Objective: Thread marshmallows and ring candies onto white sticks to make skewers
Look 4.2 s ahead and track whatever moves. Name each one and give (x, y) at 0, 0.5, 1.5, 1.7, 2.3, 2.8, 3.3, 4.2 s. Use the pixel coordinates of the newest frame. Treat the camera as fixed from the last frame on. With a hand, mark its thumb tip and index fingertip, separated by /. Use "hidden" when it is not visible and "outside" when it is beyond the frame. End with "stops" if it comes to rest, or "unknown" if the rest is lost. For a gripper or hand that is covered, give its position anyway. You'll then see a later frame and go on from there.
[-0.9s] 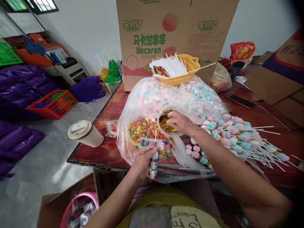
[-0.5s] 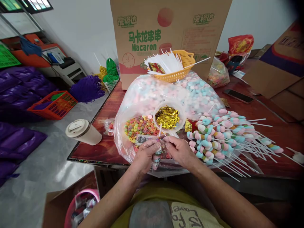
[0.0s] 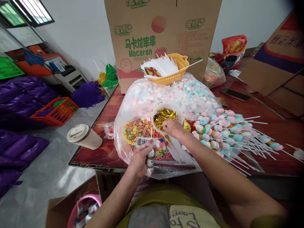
wrapped marshmallow skewer: (150, 159) (150, 158) (157, 164) (158, 165) (155, 169) (155, 172) (157, 167) (146, 144)
gold twist tie: hidden (167, 139) (161, 151) (161, 147) (163, 156) (160, 157) (160, 148) (145, 157)
left hand: (154, 146)/(154, 148) (154, 144)/(155, 145) (158, 147)/(160, 153) (160, 149)/(161, 157) (161, 155)/(160, 165) (159, 159)/(167, 146) (162, 150)/(160, 150) (119, 142)/(147, 141)
right hand: (164, 127)/(165, 130) (167, 129)/(166, 131) (164, 152)/(163, 137) (164, 152)/(163, 155) (163, 158)/(165, 162) (159, 159)/(157, 161) (165, 152)/(165, 156) (149, 155)/(154, 163)

